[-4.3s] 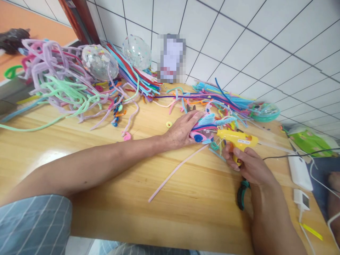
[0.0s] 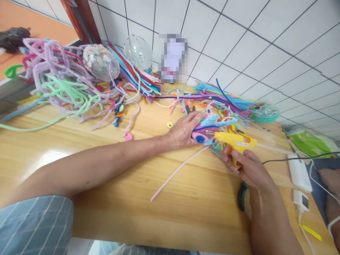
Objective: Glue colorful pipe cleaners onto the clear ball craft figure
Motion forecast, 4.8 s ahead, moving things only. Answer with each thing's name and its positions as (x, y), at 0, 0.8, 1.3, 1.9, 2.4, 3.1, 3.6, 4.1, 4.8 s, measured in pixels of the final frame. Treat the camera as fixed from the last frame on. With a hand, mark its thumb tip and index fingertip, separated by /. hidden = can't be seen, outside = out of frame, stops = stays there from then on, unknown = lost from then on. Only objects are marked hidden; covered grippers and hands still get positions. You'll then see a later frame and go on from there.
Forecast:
yellow hot glue gun: (236, 142) (233, 141) (238, 142) (239, 141) (234, 141) (234, 141) (247, 146) (234, 153) (225, 153)
right hand: (221, 151)/(215, 156) (219, 151)/(214, 156) (221, 151)/(215, 156) (221, 150)/(215, 155) (217, 151)/(212, 157) (216, 151)/(212, 156) (231, 157)/(219, 151) (214, 160)/(213, 156) (209, 160)/(209, 154)

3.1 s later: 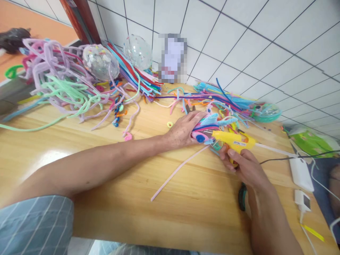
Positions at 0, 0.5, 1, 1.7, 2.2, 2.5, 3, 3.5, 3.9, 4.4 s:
yellow hot glue gun: (234, 140) (248, 146) (234, 152) (226, 153) (227, 154) stops
right hand: (217, 150)/(212, 156) (231, 157)/(219, 151) (214, 160)/(213, 155) (209, 160)/(209, 154) (211, 161)/(211, 158) (210, 161)/(212, 159) (211, 160)/(213, 160) (212, 161)/(213, 160) (212, 161)/(213, 161) (212, 160)/(215, 163)

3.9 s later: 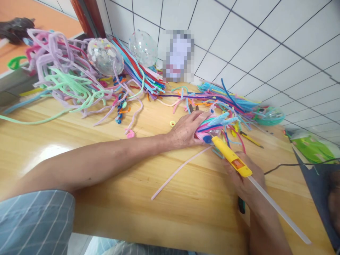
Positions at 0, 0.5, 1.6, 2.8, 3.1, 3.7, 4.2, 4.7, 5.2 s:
yellow hot glue gun: (231, 156) (231, 156) (227, 156) (282, 150) (277, 149) (274, 147) (316, 152) (294, 162) (278, 169)
right hand: (214, 163)/(215, 163) (214, 162)/(217, 164) (213, 161)/(213, 158) (254, 157)/(241, 156) (251, 156)/(237, 154) (254, 150)/(238, 147) (278, 155)/(277, 157) unknown

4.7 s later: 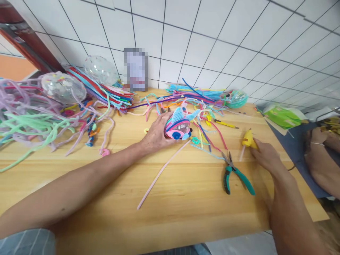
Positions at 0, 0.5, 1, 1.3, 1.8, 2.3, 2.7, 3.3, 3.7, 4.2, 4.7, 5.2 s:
yellow hot glue gun: (257, 132) (250, 142) stops
light pink pipe cleaner: (161, 171) (161, 171) (162, 178) (230, 124) (196, 125) (190, 124) (194, 123) (190, 124) stops
left hand: (171, 140)/(166, 114) (171, 142)/(165, 113) (172, 142)/(167, 114) (173, 142)/(170, 115) (173, 143)/(171, 116) (176, 150)/(172, 116) (177, 149)/(172, 115) (168, 132)/(172, 117) (168, 133)/(171, 117) (166, 132)/(169, 118) stops

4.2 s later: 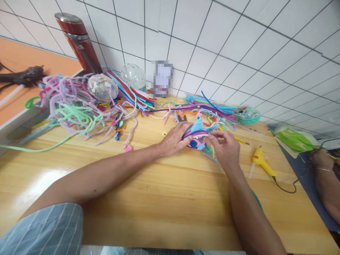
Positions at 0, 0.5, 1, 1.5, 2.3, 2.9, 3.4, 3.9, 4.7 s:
right hand: (199, 136)/(199, 136) (200, 138)/(197, 139) (197, 138)/(195, 140) (196, 140)/(194, 139) (199, 140)/(195, 141) (197, 140)/(194, 139) (198, 141)/(197, 137) (199, 140)/(197, 138) (200, 143)/(192, 136)

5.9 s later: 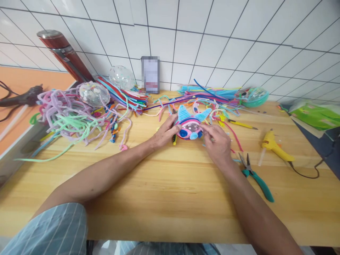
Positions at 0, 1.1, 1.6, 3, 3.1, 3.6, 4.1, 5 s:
pipe cleaner ball craft figure: (190, 127) (187, 130) (187, 131) (188, 130) (188, 130) (188, 130) (190, 130) (200, 142)
light pink pipe cleaner: (199, 124) (199, 129) (200, 130) (200, 130) (200, 130) (201, 130) (219, 124) (223, 168)
left hand: (173, 127)/(176, 117) (172, 127)/(173, 116) (171, 127)/(173, 116) (172, 127)/(174, 118) (172, 127)/(174, 118) (173, 127)/(174, 117) (170, 126)/(176, 117) (198, 174)/(192, 173)
right hand: (196, 133)/(186, 127) (193, 132)/(188, 132) (192, 131)/(192, 130) (191, 131)/(193, 131) (192, 132)/(192, 131) (192, 132)/(191, 130) (210, 126)/(208, 123) (205, 167)/(194, 169)

